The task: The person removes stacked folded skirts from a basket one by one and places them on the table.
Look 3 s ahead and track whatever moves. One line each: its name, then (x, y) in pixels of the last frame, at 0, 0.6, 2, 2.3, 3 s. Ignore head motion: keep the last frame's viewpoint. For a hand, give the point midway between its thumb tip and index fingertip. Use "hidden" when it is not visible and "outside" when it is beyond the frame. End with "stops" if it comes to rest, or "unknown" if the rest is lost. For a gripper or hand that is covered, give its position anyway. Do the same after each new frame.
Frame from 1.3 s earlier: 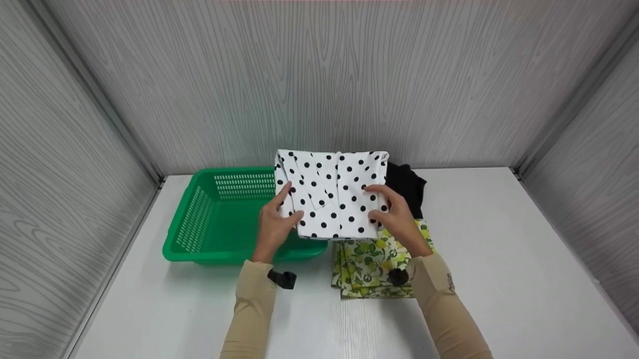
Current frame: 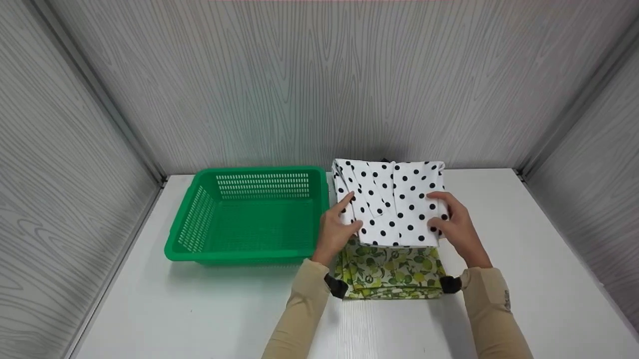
folded white skirt with black polka dots: (391, 202) (413, 209) (483, 244) (483, 250) (489, 246)
left hand: (352, 201) (377, 208) (447, 246) (452, 253) (452, 257)
right hand: (423, 203) (446, 210) (513, 244) (516, 246) unknown

